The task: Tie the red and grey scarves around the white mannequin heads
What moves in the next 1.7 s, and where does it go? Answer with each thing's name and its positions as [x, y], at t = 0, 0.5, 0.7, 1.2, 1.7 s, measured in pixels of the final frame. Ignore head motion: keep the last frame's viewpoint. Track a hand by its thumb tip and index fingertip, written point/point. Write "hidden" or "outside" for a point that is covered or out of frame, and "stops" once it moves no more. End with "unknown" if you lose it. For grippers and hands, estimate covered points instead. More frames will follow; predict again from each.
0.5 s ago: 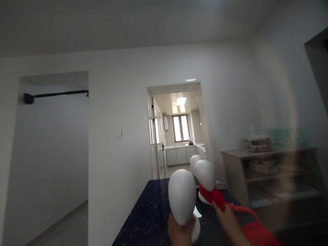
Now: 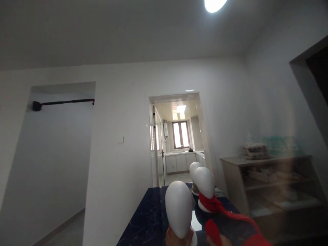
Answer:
red scarf: [212, 227] outside outside stops
left hand: [189, 233]/[177, 222] outside outside outside outside

